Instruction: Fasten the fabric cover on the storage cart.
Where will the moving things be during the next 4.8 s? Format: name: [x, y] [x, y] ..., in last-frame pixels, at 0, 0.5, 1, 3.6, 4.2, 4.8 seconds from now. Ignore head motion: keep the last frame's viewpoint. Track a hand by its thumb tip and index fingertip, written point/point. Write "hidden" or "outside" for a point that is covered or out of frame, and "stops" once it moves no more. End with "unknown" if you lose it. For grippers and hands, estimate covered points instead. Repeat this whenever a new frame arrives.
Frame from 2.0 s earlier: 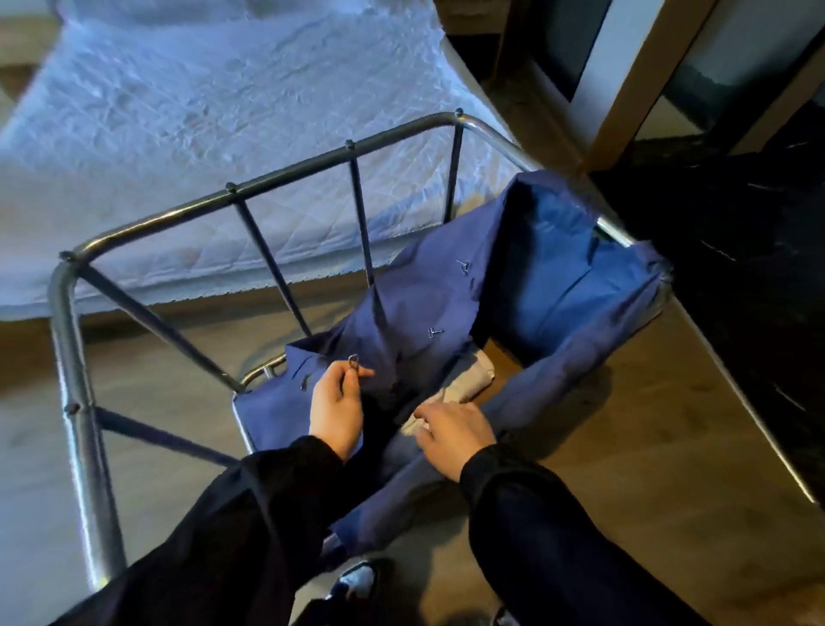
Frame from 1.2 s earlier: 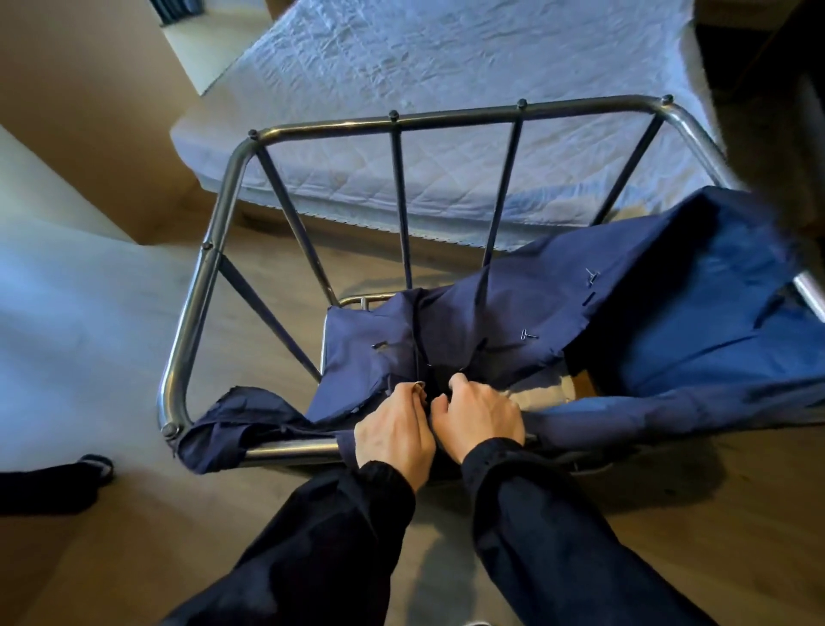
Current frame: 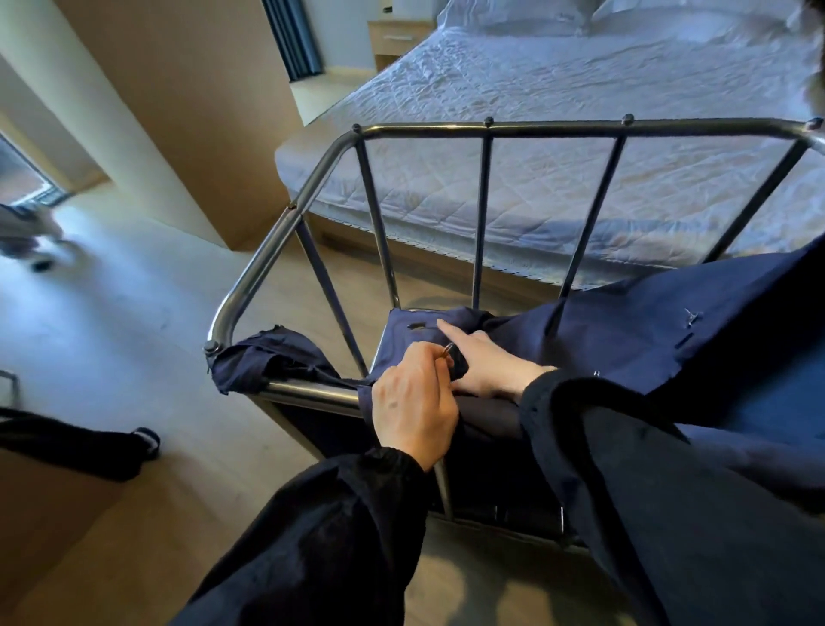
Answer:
navy fabric cart cover: [580, 355] [501, 436] [469, 405] [457, 403] [447, 437] [455, 436]
left hand: [438, 355]/[438, 365] [421, 339]/[424, 341] [391, 320]/[399, 311] [320, 356]/[345, 354] [313, 375]/[326, 355] [350, 370]/[347, 372]
right hand: [438, 384]/[439, 323] [431, 328]/[420, 330] [416, 274]/[416, 278] [395, 332]/[390, 333] [355, 392]/[397, 385] [349, 380]/[341, 374]

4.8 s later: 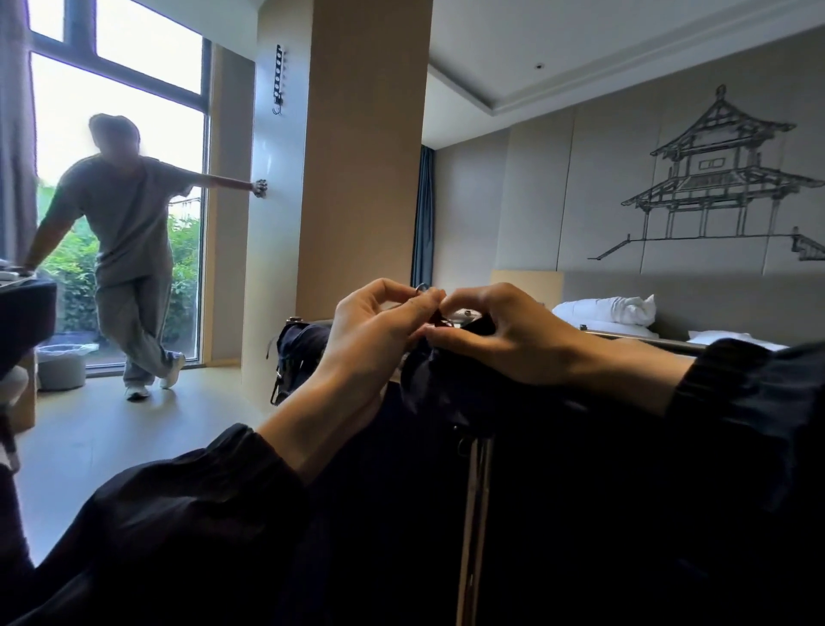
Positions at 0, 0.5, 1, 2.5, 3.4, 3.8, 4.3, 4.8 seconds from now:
navy fabric cart cover: [541, 490] [537, 507] [534, 526] [558, 519] [571, 556] outside outside outside
left hand: [438, 292]/[431, 302] [415, 341]/[417, 335] [413, 345]/[421, 351] [461, 314]/[457, 326] [444, 331]/[429, 366] [475, 368]/[459, 380] [451, 373]/[448, 362] [464, 411]/[453, 361]
right hand: [425, 329]/[418, 325] [427, 349]/[416, 340] [430, 355]/[411, 343] [511, 363]/[503, 366] [542, 348]/[536, 344] [547, 392]/[558, 376] [447, 372]/[417, 330] [481, 389]/[472, 385]

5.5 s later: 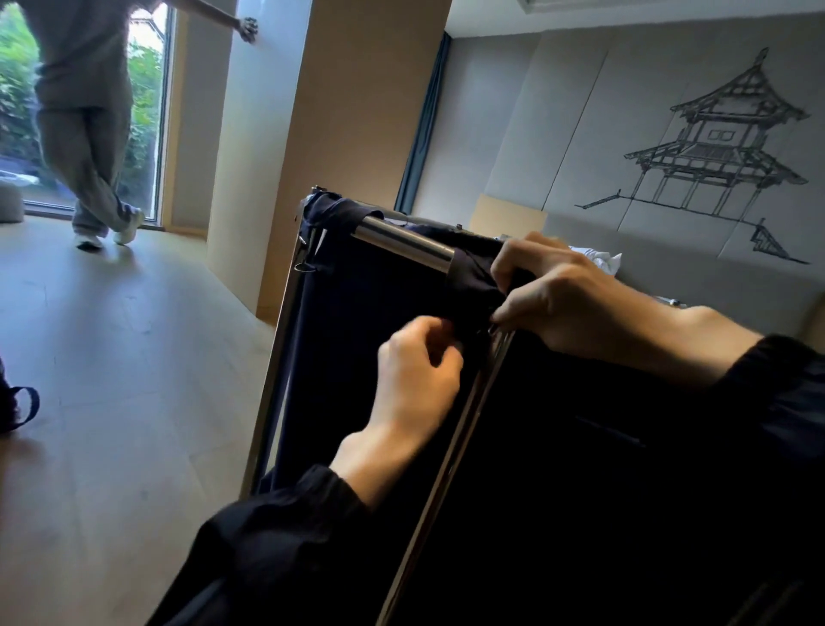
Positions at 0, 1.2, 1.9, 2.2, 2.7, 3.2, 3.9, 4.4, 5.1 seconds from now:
navy fabric cart cover: [541, 452] [533, 417] [547, 410] [559, 415] [523, 449] [516, 451] [514, 438] [500, 415] [499, 415]
left hand: [455, 342]/[454, 325] [468, 298]/[458, 278] [489, 214]/[500, 212] [486, 251]/[488, 248] [484, 286]/[493, 277] [451, 335]/[447, 314] [464, 350]/[470, 335] [473, 330]/[472, 333] [478, 331]/[472, 338]
right hand: [493, 320]/[490, 328] [514, 264]/[514, 261] [604, 201]/[609, 198] [556, 221]/[556, 225] [496, 338]/[496, 333] [497, 325]/[493, 335] [492, 334]/[488, 314] [492, 329]/[480, 319] [486, 320]/[481, 303]

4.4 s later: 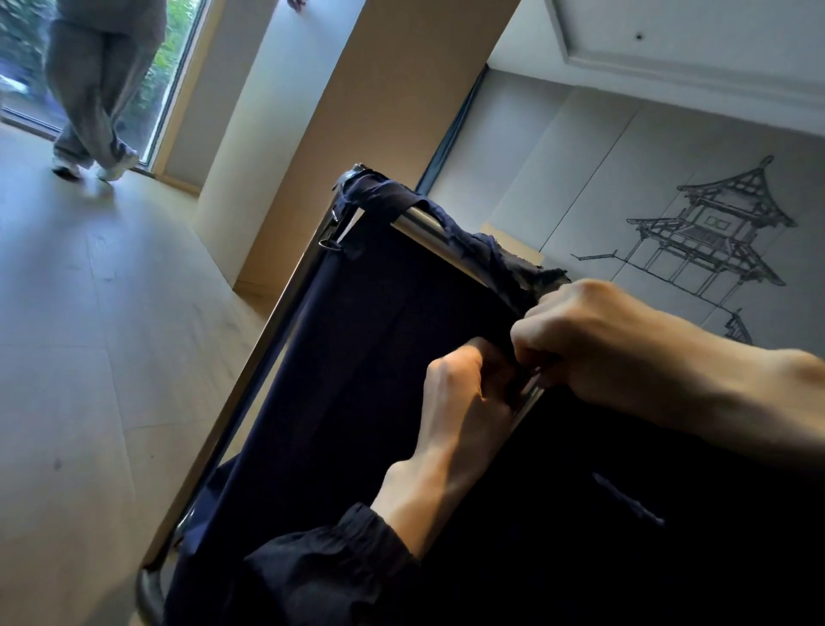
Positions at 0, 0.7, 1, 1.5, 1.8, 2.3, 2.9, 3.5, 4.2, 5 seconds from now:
navy fabric cart cover: [541, 484] [540, 484] [555, 494] [578, 511] [571, 511] [582, 517] [591, 518] [577, 523] [579, 521] [576, 512]
left hand: [520, 373]/[519, 375] [524, 374]/[520, 382] [533, 385]/[524, 392] [568, 410]/[541, 395] [566, 397]/[544, 387] [546, 395]/[541, 391] [580, 394]/[566, 387] [550, 408]/[556, 393] [572, 404]/[562, 389] [533, 381]/[536, 387]
right hand: [549, 378]/[539, 364] [543, 365]/[543, 344] [567, 372]/[586, 363] [613, 354]/[609, 373] [610, 355]/[611, 375] [604, 360]/[597, 384] [608, 372]/[621, 397] [610, 374]/[616, 392] [618, 369]/[619, 394] [584, 362]/[604, 393]

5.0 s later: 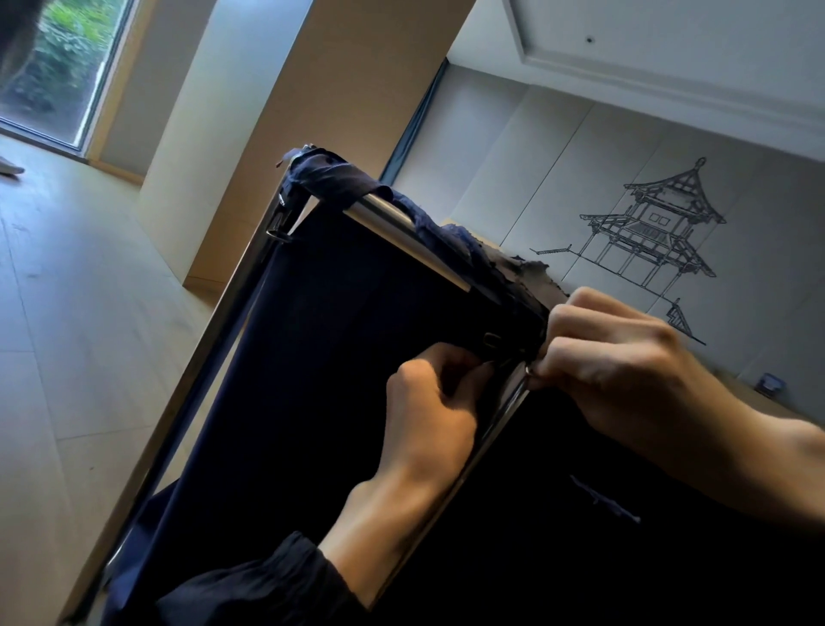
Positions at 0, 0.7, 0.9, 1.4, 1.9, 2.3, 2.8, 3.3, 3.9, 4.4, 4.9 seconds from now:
navy fabric cart cover: [528, 490] [519, 485] [516, 482] [516, 482] [522, 476] [530, 479] [547, 501] [552, 509] [534, 520] [548, 521] [610, 555]
left hand: [488, 365]/[491, 371] [489, 366]/[502, 363] [491, 371]/[506, 367] [519, 369]/[511, 358] [526, 363]/[509, 374] [516, 368]/[505, 380] [489, 376]/[490, 366] [478, 372]/[478, 362] [488, 364]/[481, 367] [497, 364]/[493, 366] [544, 402]/[548, 393]
right hand: [535, 344]/[554, 374] [551, 354]/[538, 372] [554, 360]/[545, 380] [549, 378]/[539, 370] [548, 358]/[521, 362] [524, 336]/[512, 338] [531, 365]/[538, 301] [615, 322]/[577, 346] [572, 385]/[562, 384] [566, 316]/[568, 324] [642, 338]/[672, 354]

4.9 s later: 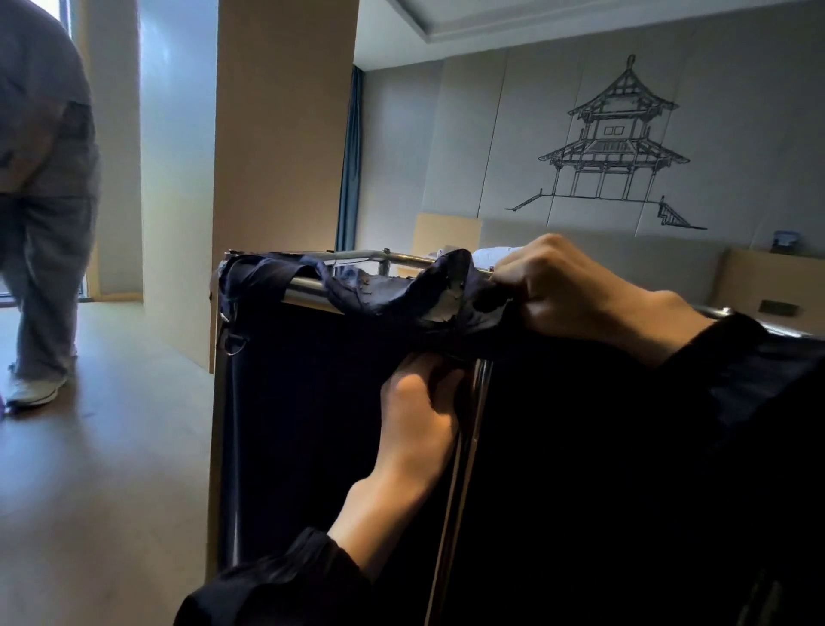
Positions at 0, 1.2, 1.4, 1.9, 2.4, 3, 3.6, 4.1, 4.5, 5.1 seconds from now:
navy fabric cart cover: [528, 458] [534, 488] [529, 489] [517, 499] [519, 491] [514, 489] [518, 488] [525, 482] [529, 496] [497, 417]
left hand: [454, 370]/[461, 361] [476, 391]/[483, 378] [479, 390]/[485, 376] [458, 410]/[473, 393] [466, 389]/[461, 381] [467, 398]/[467, 377] [459, 386]/[459, 362] [470, 375]/[467, 364] [413, 332]/[412, 320] [437, 249]/[432, 265]
right hand: [508, 296]/[526, 301] [468, 367]/[426, 347] [464, 366]/[430, 353] [493, 391]/[456, 360] [457, 383]/[445, 355] [465, 388]/[452, 365] [456, 386]/[444, 355] [461, 367]/[441, 328] [444, 354]/[429, 288] [411, 287]/[408, 295]

